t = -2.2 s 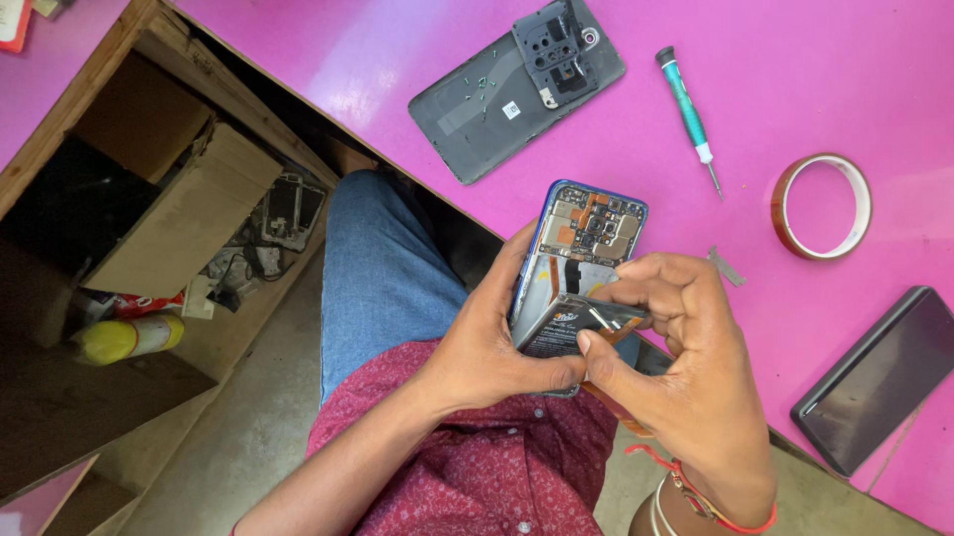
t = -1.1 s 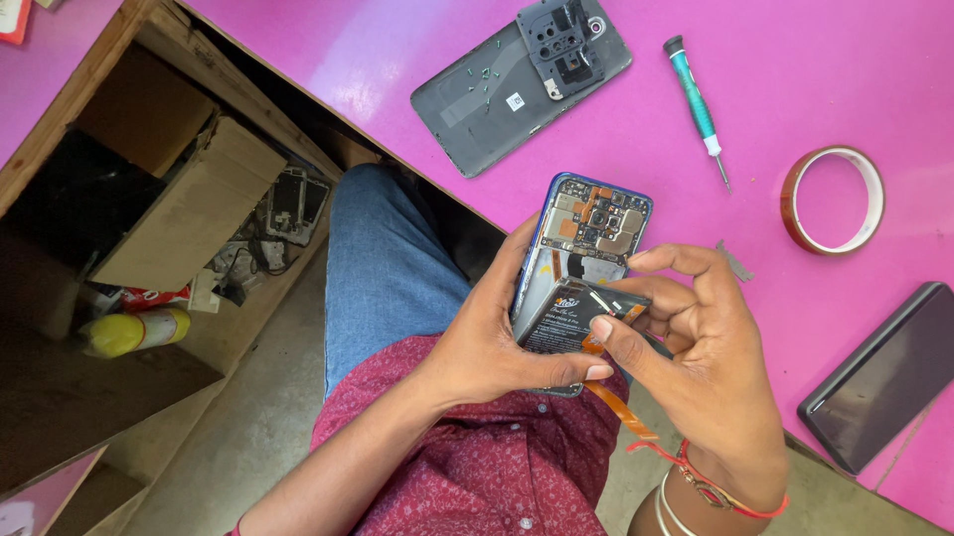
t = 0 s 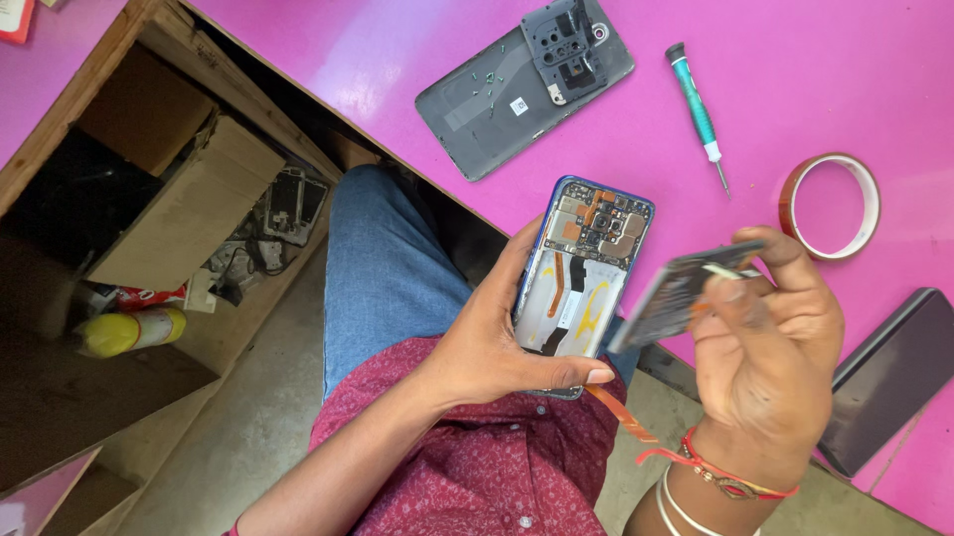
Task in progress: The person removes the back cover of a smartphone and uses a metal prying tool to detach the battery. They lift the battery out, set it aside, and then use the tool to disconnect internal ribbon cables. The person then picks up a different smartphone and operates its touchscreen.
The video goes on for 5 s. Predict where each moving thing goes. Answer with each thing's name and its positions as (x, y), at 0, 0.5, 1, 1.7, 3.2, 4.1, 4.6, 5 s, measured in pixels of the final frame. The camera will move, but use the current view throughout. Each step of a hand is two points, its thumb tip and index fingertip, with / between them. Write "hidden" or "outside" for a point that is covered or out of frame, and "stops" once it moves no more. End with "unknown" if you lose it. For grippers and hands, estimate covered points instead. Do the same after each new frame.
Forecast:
opened blue smartphone: (577, 286) (578, 290) (580, 286) (581, 287) (565, 289) (558, 302) stops
black and orange phone battery: (678, 293) (820, 313) (734, 283) (733, 313) (717, 334) (694, 374) (697, 377) (690, 360)
left hand: (599, 380)/(566, 216) (605, 380)/(566, 220) (604, 373)/(565, 218) (602, 373)/(568, 217) (586, 338)/(565, 229) (581, 354)/(563, 227) stops
right hand: (726, 282)/(746, 243) (821, 272)/(756, 246) (820, 296)/(787, 242) outside/(805, 291) (953, 451)/(790, 320) outside/(770, 347) (922, 499)/(786, 339) (669, 371)/(709, 331)

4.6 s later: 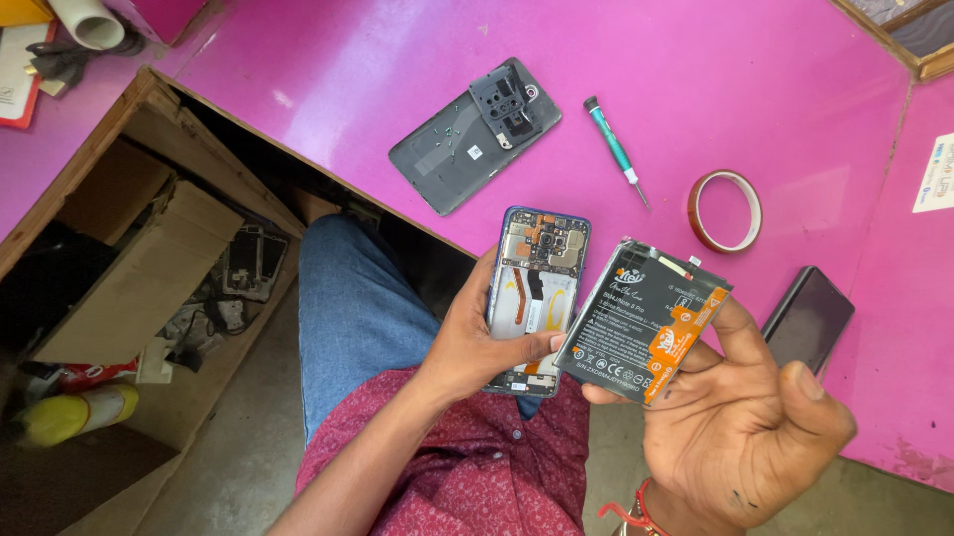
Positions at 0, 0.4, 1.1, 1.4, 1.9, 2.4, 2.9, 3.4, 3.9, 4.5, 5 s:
black and orange phone battery: (644, 320) (639, 316) (711, 273) (708, 266) (732, 223) (725, 220) (717, 215) (731, 208) stops
right hand: (803, 374)/(699, 284) (626, 330)/(649, 295) (728, 298)/(735, 269) (707, 287)/(729, 259) (739, 222)/(756, 199) (730, 234)/(777, 229) (738, 253)/(728, 219) (739, 241)/(734, 218) (682, 297)/(678, 295) (692, 297)/(689, 295) (689, 293)/(686, 291)

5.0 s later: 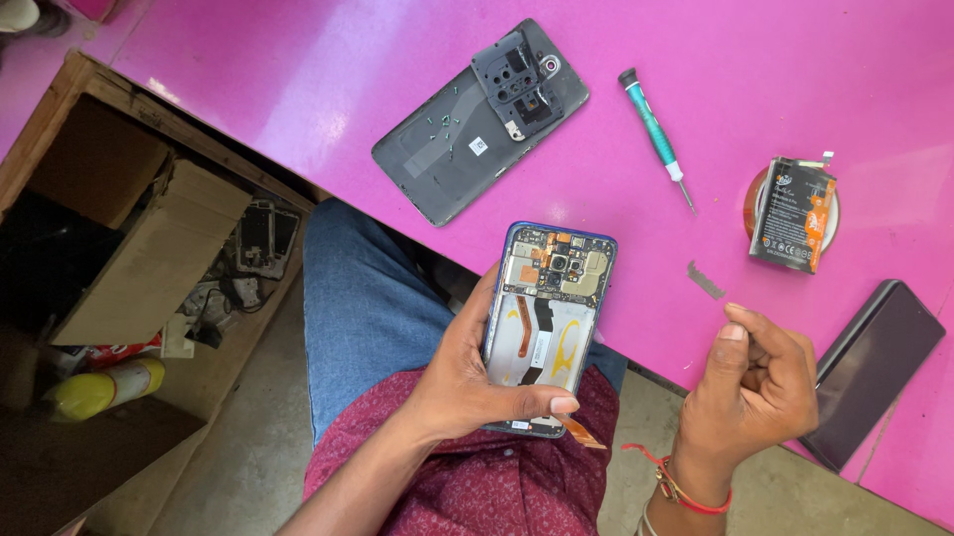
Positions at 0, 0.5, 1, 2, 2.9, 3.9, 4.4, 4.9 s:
opened blue smartphone: (547, 328) (544, 333) (521, 349) (480, 430) outside outside outside outside
thin metal prying tool: (705, 280) (705, 280) (655, 343) (738, 350) (737, 344) (598, 308) (517, 286) outside
left hand: (568, 405)/(538, 257) (566, 413)/(537, 257) (541, 436)/(522, 271) (478, 532)/(480, 332) outside/(186, 481) outside outside/(370, 525) outside/(479, 484)
right hand: (733, 320)/(729, 317) (710, 300)/(736, 271) (630, 355)/(659, 341) (749, 333)/(797, 340) (749, 342)/(765, 332) (496, 328)/(510, 267) (534, 266)/(547, 225) outside/(701, 519)

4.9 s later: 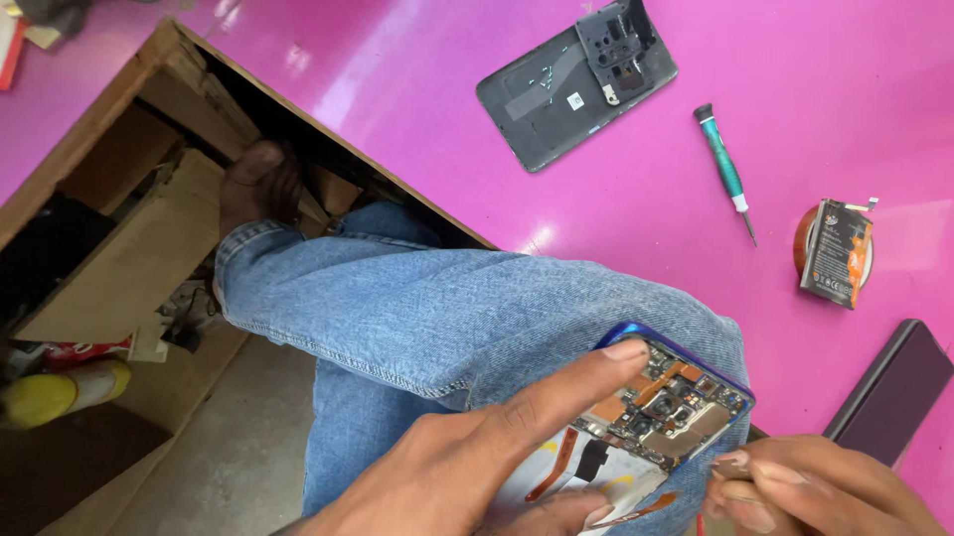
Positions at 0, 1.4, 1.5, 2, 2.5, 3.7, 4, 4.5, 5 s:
opened blue smartphone: (626, 454) (636, 438) (635, 437) (635, 432) (631, 432) (635, 427) (643, 430) (628, 433) (629, 434)
thin metal prying tool: (726, 471) hidden hidden (701, 464) hidden (670, 479) (656, 468) (633, 453) (633, 451)
left hand: (608, 514)/(631, 341) (612, 504)/(636, 325) (609, 509)/(638, 322) (602, 505)/(631, 323) (617, 501)/(628, 316) (620, 480)/(599, 305) (612, 486)/(593, 307) (611, 477)/(581, 305) (612, 485)/(579, 308)
right hand: (741, 492)/(761, 449) (696, 471)/(697, 451) (702, 472)/(700, 452) (728, 486)/(723, 464) (801, 497)/(757, 466) (660, 500)/(690, 489) (630, 486)/(651, 464) (630, 469)/(662, 474) (629, 465)/(659, 484)

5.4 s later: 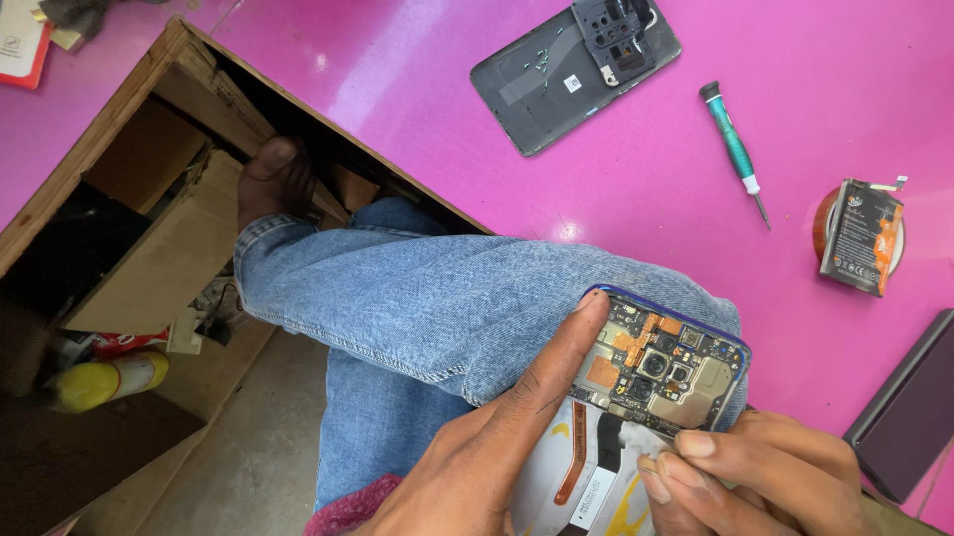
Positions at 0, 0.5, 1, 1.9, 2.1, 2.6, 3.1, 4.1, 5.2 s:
opened blue smartphone: (630, 426) (630, 427) (630, 426) (628, 427) (628, 427) (628, 424) (642, 422) (667, 411) (674, 417)
thin metal prying tool: (648, 442) (647, 442) (645, 441) (641, 441) (641, 440) (642, 439) (752, 439) (687, 413) hidden
left hand: (619, 492)/(578, 294) (626, 491)/(579, 299) (625, 493)/(576, 299) (624, 496)/(574, 295) (627, 499)/(574, 295) (630, 499)/(574, 293) (607, 501)/(604, 284) (623, 531)/(658, 274) (628, 478)/(683, 301)
right hand: (641, 456)/(675, 470) (649, 457)/(680, 466) (644, 460)/(680, 469) (634, 455)/(668, 474) (633, 453)/(667, 472) (631, 455)/(663, 472) (750, 444)/(786, 445) (701, 426)/(715, 407) (726, 435)/(707, 405)

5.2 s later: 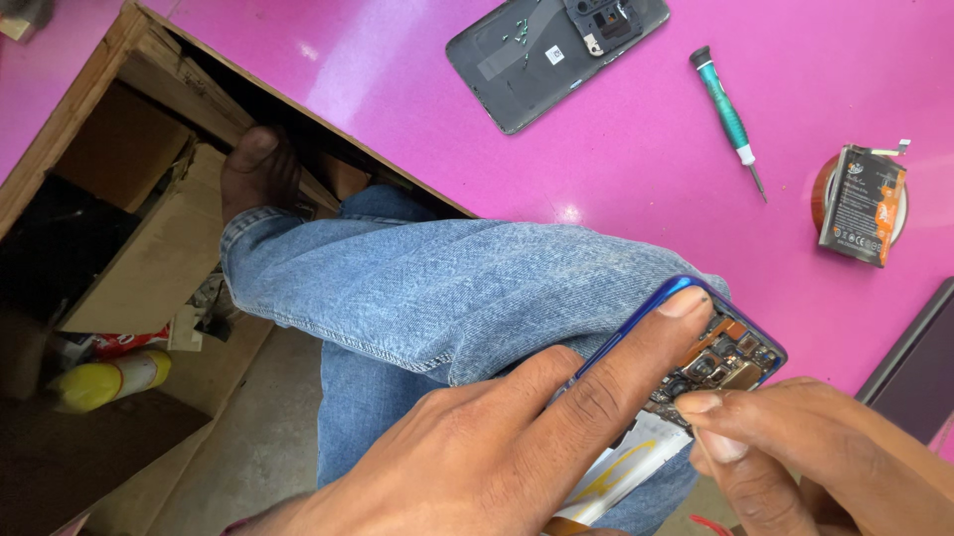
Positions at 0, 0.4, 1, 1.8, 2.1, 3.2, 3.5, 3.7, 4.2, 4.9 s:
opened blue smartphone: (656, 412) (657, 415) (663, 408) (646, 399) (642, 401) stops
thin metal prying tool: hidden hidden (699, 428) (673, 421) (666, 425) (645, 403) (647, 398) (673, 411) (654, 407) (648, 401)
left hand: (610, 478)/(664, 290) (613, 489)/(673, 295) (618, 452)/(623, 284) (623, 494)/(590, 260) (618, 478)/(579, 265) (598, 469)/(576, 267) (604, 478)/(575, 262) (592, 473)/(579, 267) (588, 458)/(576, 272) (580, 455)/(575, 268)
right hand: (719, 427)/(699, 396) (724, 425)/(705, 393) (725, 440)/(720, 405) (668, 456)/(688, 442) (680, 475)/(697, 439) (641, 430)/(670, 437) (650, 437)/(671, 448) (651, 424)/(684, 426) (658, 434)/(690, 435) (644, 426)/(679, 430)

